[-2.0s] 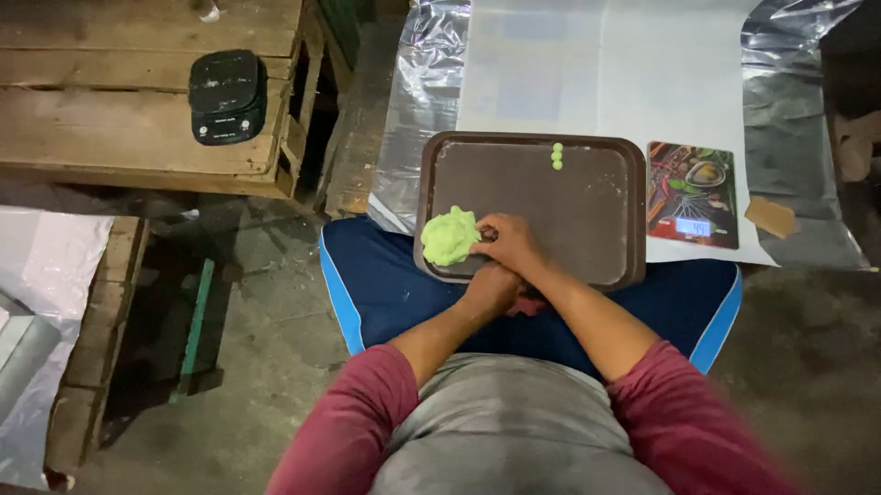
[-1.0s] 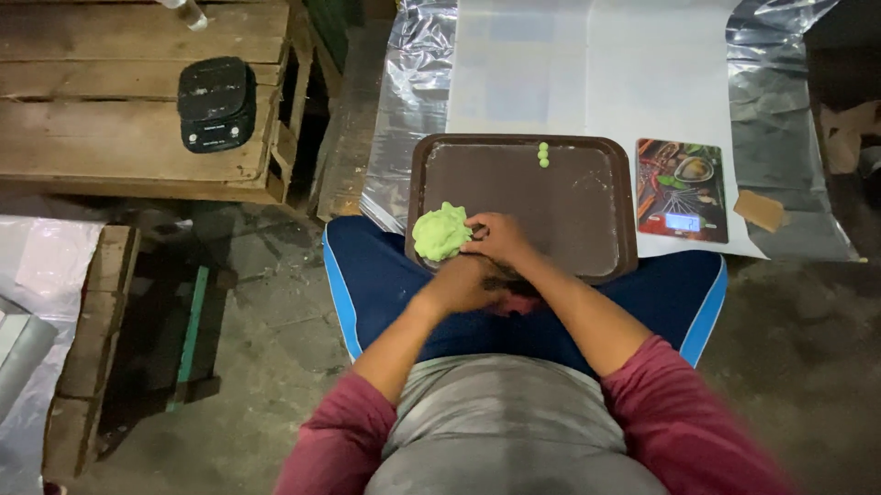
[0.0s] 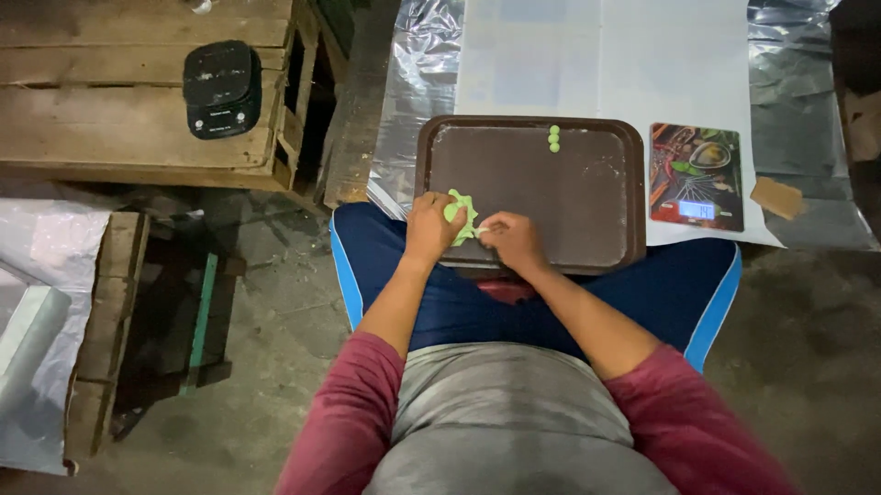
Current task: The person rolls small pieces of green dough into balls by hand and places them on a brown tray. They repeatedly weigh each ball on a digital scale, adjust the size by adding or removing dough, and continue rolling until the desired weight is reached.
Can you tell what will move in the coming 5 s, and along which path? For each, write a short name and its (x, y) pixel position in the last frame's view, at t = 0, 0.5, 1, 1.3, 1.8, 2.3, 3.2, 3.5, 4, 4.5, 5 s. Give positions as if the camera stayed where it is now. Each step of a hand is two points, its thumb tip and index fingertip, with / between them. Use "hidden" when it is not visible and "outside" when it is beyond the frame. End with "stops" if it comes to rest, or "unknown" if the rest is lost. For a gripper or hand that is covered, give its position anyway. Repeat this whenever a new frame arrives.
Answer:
small piece of green dough: (482, 230) (530, 219) (527, 231) (514, 237) (522, 241) (519, 242) (531, 257) (542, 264) stops
left hand: (465, 210)/(453, 201) (504, 215)/(502, 197) (526, 237)/(522, 229) (510, 235)/(503, 221) (525, 252)/(521, 233) (512, 241)/(513, 238) (524, 252)/(521, 251) (531, 256)/(525, 259) (530, 260)/(530, 255) (537, 269)/(534, 266) (541, 271)/(543, 264)
right hand: (481, 235)/(482, 222) (532, 220)/(533, 212) (523, 236)/(527, 229) (514, 247)/(516, 233) (524, 233)/(521, 230) (512, 245)/(512, 234) (574, 261)/(574, 244) (528, 268)/(532, 252) (535, 263)/(528, 246) (534, 267)/(537, 261) (533, 267)/(541, 256)

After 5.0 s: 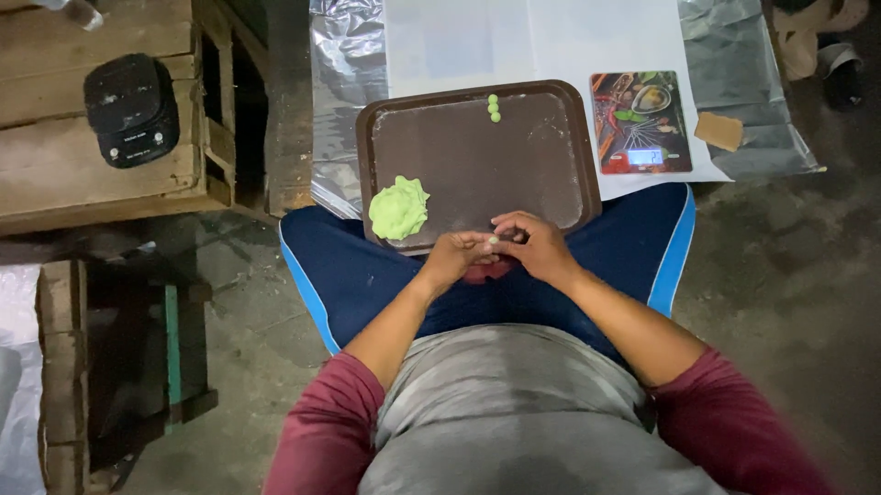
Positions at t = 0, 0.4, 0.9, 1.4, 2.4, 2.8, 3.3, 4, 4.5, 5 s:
small piece of green dough: (493, 241) (483, 238) (482, 237) (484, 243) hidden hidden (646, 125) stops
left hand: (498, 248)/(499, 240) (486, 237)/(486, 236) (485, 238)/(486, 235) (487, 241)/(487, 226) (485, 239)/(477, 219) (483, 238)/(480, 223) (482, 239)/(480, 226) stops
right hand: (488, 246)/(495, 234) (639, 163)/(691, 142) (616, 175)/(675, 145) (487, 249)/(478, 233) (524, 203)/(521, 200) (648, 112)/(649, 110) (487, 258)/(485, 241) (476, 273)/(484, 262) (476, 269)/(501, 273) (572, 151)/(568, 152)

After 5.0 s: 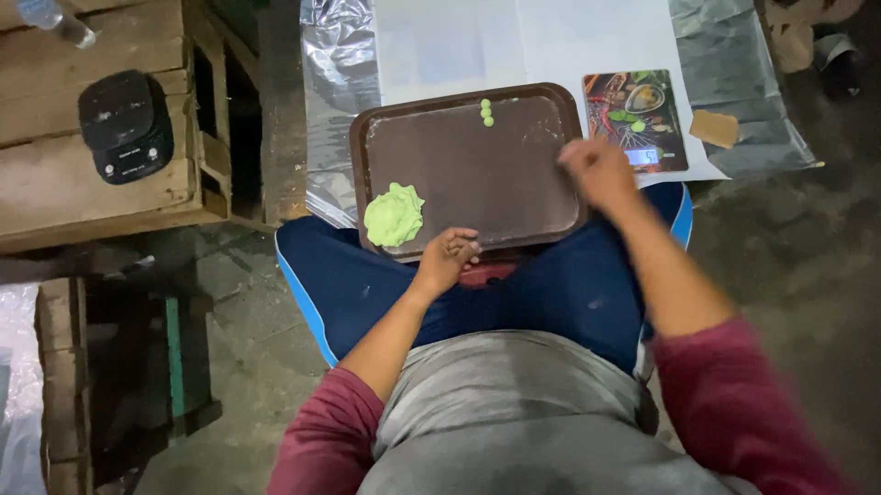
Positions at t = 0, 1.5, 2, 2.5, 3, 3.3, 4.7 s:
small piece of green dough: (637, 127) (485, 245) (512, 217) (502, 229) (500, 230) (501, 231) hidden
left hand: (478, 246)/(476, 237) (484, 246)/(482, 242) (409, 212)/(410, 206) (399, 211)/(379, 195) (394, 213)/(383, 197) (398, 208)/(383, 192) (407, 188)/(477, 164)
right hand: (566, 155)/(561, 156) (488, 243)/(485, 238) (513, 221)/(513, 214) (503, 232)/(502, 225) (502, 230)/(499, 218) (501, 232)/(496, 223) (418, 303)/(407, 221)

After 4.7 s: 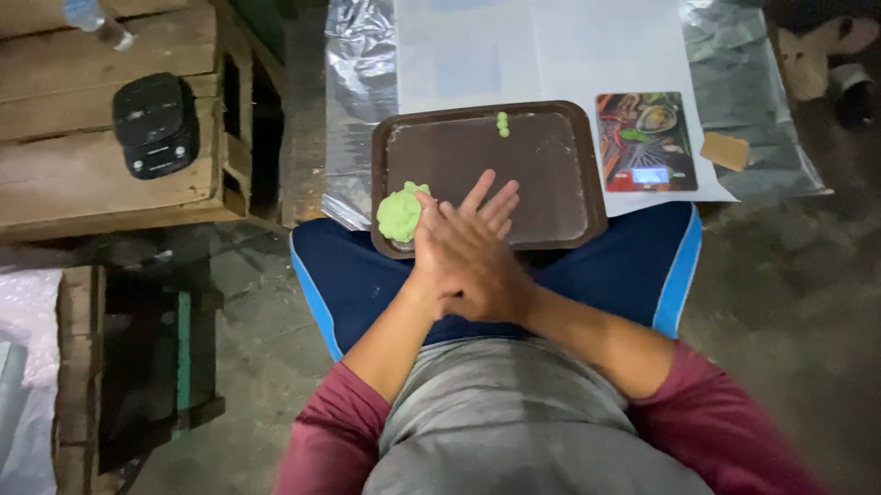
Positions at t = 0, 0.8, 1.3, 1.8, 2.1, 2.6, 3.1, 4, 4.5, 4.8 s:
left hand: (423, 190)/(491, 170) (432, 203)/(520, 196) (431, 201)/(521, 197) (430, 207)/(523, 200) (433, 199)/(495, 221) (428, 197)/(514, 197) (431, 199)/(519, 193) (434, 271)/(458, 227) (438, 207)/(517, 198) (435, 234)/(487, 190)
right hand: (428, 300)/(422, 221) (431, 374)/(399, 265) (430, 373)/(405, 264) (437, 375)/(410, 285) (451, 320)/(435, 222) (443, 296)/(450, 199) (436, 350)/(416, 261) (438, 340)/(425, 257) (438, 354)/(420, 263) (451, 314)/(445, 216)

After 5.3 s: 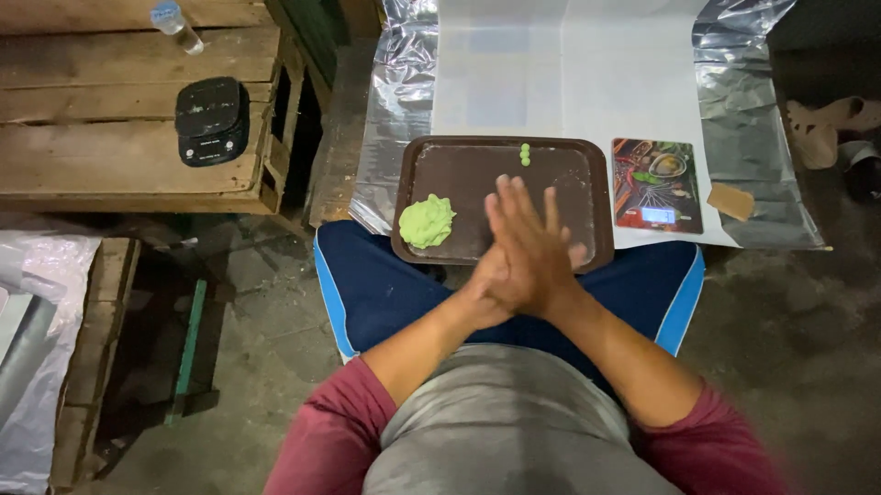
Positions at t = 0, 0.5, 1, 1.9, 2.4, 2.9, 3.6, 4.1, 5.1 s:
left hand: (422, 264)/(474, 195) (462, 302)/(474, 202) (466, 282)/(480, 208) (446, 260)/(493, 193) (459, 281)/(501, 197) (485, 210)/(544, 201) (464, 202)/(544, 208) (453, 196)/(538, 198) (457, 203)/(538, 206)
right hand: (467, 309)/(482, 208) (443, 355)/(436, 265) (457, 327)/(457, 238) (462, 312)/(470, 215) (466, 305)/(479, 205) (463, 304)/(475, 207) (446, 349)/(441, 265) (445, 345)/(439, 261) (453, 344)/(442, 260)

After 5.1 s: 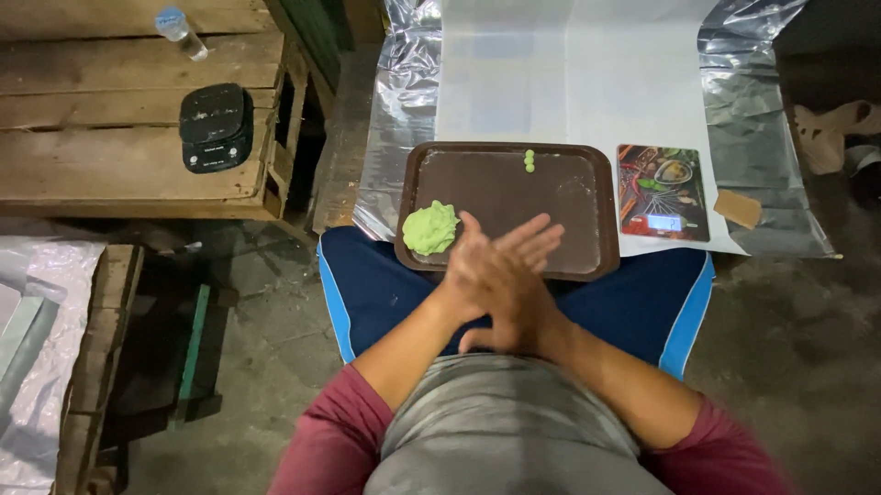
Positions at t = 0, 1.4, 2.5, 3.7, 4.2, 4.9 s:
left hand: (463, 214)/(546, 217) (476, 224)/(561, 234) (458, 232)/(547, 214) (462, 336)/(481, 224) (463, 332)/(480, 225) (415, 255)/(482, 207)
right hand: (459, 358)/(448, 272) (446, 367)/(441, 279) (456, 350)/(460, 267) (460, 351)/(472, 249) (459, 347)/(467, 249) (449, 364)/(449, 268)

